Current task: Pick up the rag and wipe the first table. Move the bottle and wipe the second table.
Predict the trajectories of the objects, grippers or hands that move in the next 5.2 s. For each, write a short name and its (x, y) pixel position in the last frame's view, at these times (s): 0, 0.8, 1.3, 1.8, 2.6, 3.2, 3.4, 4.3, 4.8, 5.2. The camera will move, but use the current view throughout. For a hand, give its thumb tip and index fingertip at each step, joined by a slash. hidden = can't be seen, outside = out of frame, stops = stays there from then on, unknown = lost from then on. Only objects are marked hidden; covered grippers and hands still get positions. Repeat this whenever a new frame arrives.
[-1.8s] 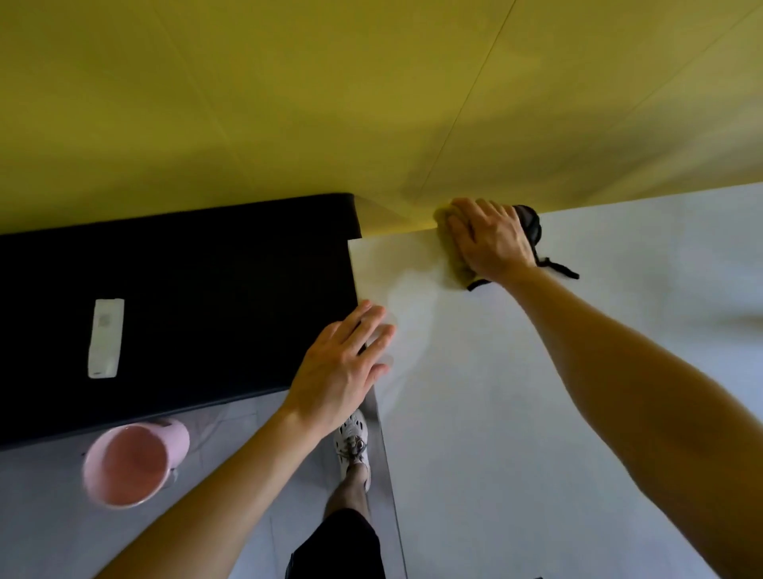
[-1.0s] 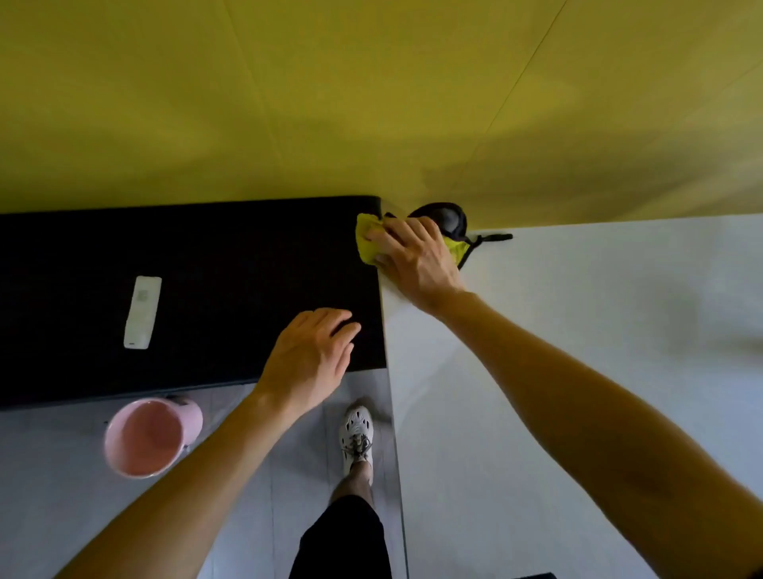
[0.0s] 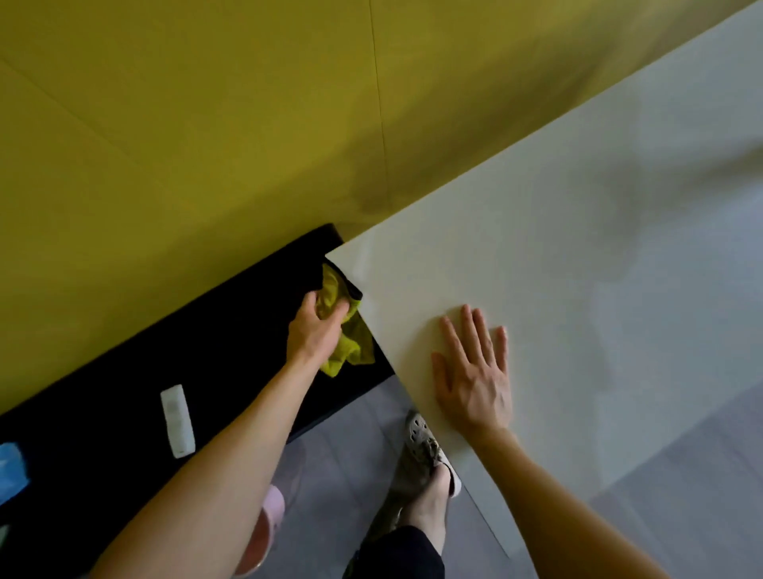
yellow-green rag with black trim: (342, 320) (341, 260) (362, 293) (373, 305) (470, 457) (483, 479) (416, 373) (398, 340) (335, 240) (394, 376)
left hand: (346, 297)/(327, 296) (358, 276)/(323, 262) (382, 307)/(356, 277) (391, 320)/(364, 292) (498, 481)/(465, 442) (506, 493)/(472, 452) (434, 392)/(404, 361) (413, 359)/(386, 328) (347, 257)/(328, 239) (430, 346)/(391, 307)
right hand: (441, 347)/(453, 312) (444, 343)/(456, 308) (464, 346)/(479, 314) (469, 358)/(484, 322) (513, 397)/(519, 353) (515, 397)/(522, 351) (513, 395)/(520, 352) (423, 294)/(427, 261) (426, 297)/(432, 267) (472, 323)/(463, 315)

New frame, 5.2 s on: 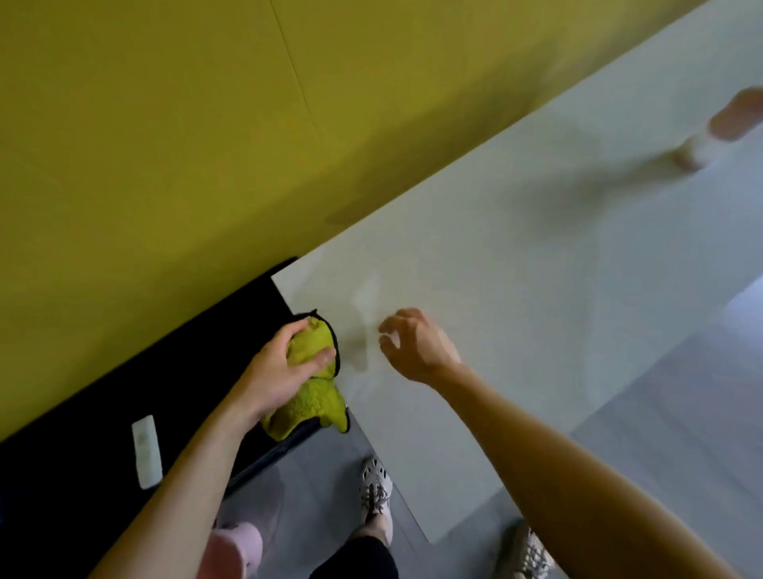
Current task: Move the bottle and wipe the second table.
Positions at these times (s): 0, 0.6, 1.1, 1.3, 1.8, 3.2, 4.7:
yellow-green rag with black trim: (310, 380) outside outside outside outside outside outside
left hand: (337, 351)/(313, 321) outside outside outside outside outside outside
right hand: (383, 333)/(380, 327) outside outside outside outside outside outside

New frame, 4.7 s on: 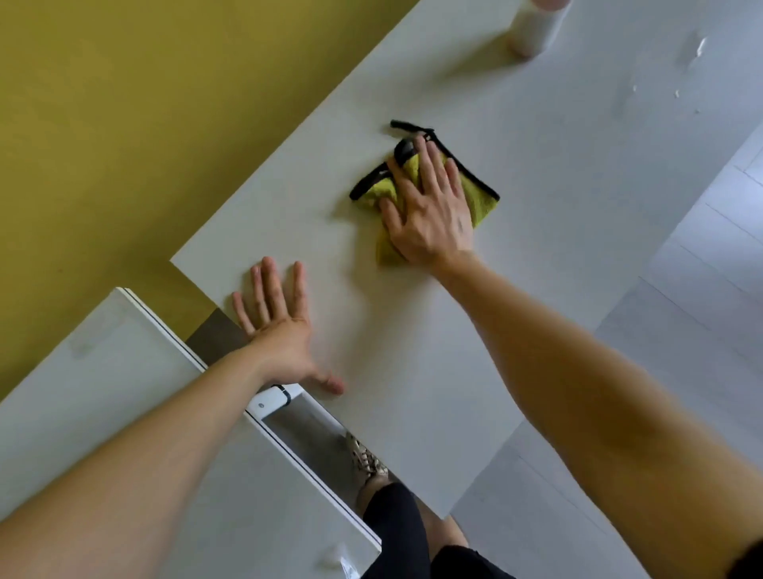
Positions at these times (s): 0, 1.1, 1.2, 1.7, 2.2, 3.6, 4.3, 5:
yellow-green rag with black trim: (423, 197) (407, 275) (368, 199) (486, 305) (436, 351) (378, 305) (388, 402) (326, 285)
left hand: (354, 393)/(292, 265) (355, 396)/(293, 263) (355, 392)/(292, 263) (354, 395)/(293, 263) (355, 394)/(297, 261) (247, 311)/(209, 239) (253, 306)/(208, 231) (238, 303)/(209, 238)
right hand: (381, 198)/(392, 156) (358, 287)/(371, 236) (321, 206)/(341, 161) (445, 311)/(463, 257) (401, 368)/(392, 311) (338, 325)/(337, 273) (353, 424)/(343, 372) (296, 317)/(270, 274)

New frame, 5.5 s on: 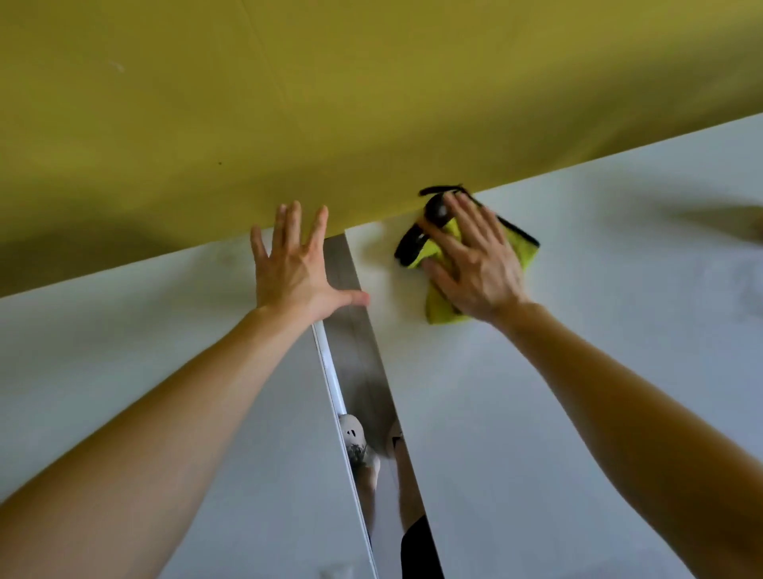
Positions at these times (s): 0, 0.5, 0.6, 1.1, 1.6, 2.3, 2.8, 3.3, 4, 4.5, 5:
yellow-green rag with black trim: (466, 253) (412, 293) (414, 338) (411, 362) (546, 236) (532, 214) (587, 210) (634, 209) (540, 369) (570, 434) (645, 462)
left hand: (374, 295)/(316, 200) (321, 297)/(284, 241) (311, 297)/(280, 243) (306, 299)/(280, 248) (311, 294)/(285, 244) (384, 277)/(371, 244) (452, 298)/(434, 258) (455, 302)/(434, 261) (455, 296)/(451, 263) (463, 298)/(454, 265) (528, 450)/(556, 348)
right hand: (424, 254)/(424, 213) (370, 292)/(381, 249) (371, 341)/(381, 295) (370, 373)/(376, 324) (508, 218)/(536, 183) (489, 210)/(513, 172) (531, 204)/(551, 161) (601, 190)/(653, 152) (509, 366)/(505, 317) (543, 427)/(537, 377) (610, 450)/(628, 399)

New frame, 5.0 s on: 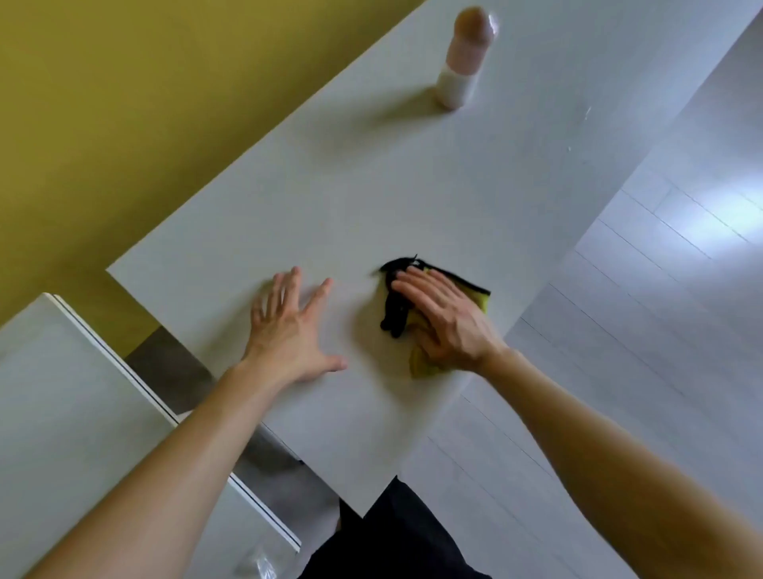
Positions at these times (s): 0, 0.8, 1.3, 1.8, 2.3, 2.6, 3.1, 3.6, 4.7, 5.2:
yellow-green rag with black trim: (434, 310) (527, 235) (530, 198) (531, 187) (519, 184) (520, 185) (519, 184) (387, 278) (399, 178) (387, 102)
pink and white bottle: (466, 57) (466, 57) (466, 57) (466, 57) (466, 57) (465, 51) (331, 148) (243, 199) (239, 207) (239, 207)
left hand: (351, 357)/(328, 267) (363, 350)/(343, 240) (389, 315)/(345, 225) (412, 287)/(367, 193) (437, 132)/(398, 83) (482, 70)/outside (353, 151)/(320, 113) (265, 207)/(216, 158) (396, 241)/(303, 181) (391, 245)/(298, 180)
right hand: (410, 318)/(398, 273) (495, 231)/(525, 188) (505, 205)/(510, 157) (501, 190)/(515, 145) (488, 190)/(511, 144) (489, 194)/(514, 146) (488, 184)/(506, 141) (360, 294)/(345, 249) (368, 190)/(359, 153) (358, 108)/(355, 72)

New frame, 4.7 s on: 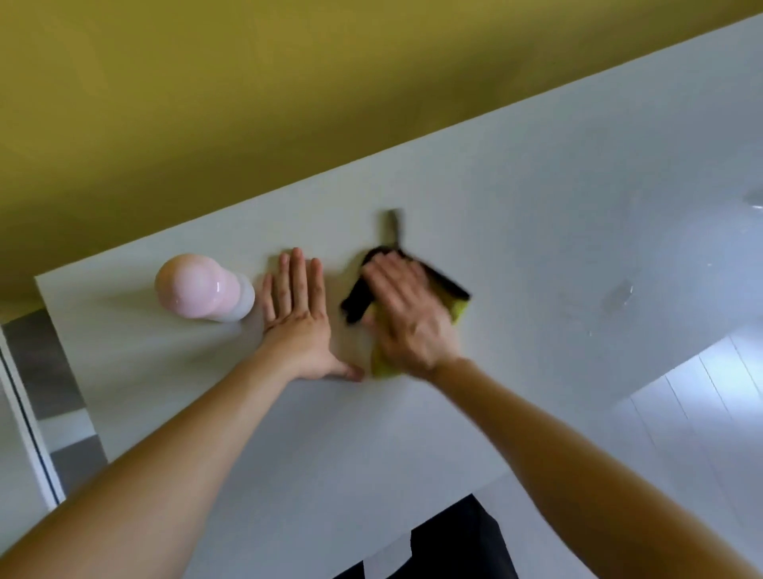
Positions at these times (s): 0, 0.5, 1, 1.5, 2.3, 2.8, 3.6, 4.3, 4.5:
yellow-green rag with black trim: (405, 306) (432, 214) (432, 171) (468, 166) (360, 232) (466, 185) (447, 316) (595, 361) (499, 405)
left hand: (373, 371)/(306, 259) (366, 369)/(302, 258) (364, 373)/(299, 264) (366, 373)/(302, 264) (367, 372)/(299, 262) (368, 371)/(303, 261) (368, 378)/(307, 259) (422, 430)/(415, 336) (427, 431)/(413, 331)
right hand: (367, 305)/(376, 260) (398, 208)/(412, 168) (398, 165)/(419, 126) (441, 154)/(463, 120) (325, 234)/(310, 194) (446, 178)/(455, 141) (422, 311)/(412, 276) (582, 359)/(609, 320) (465, 400)/(491, 353)

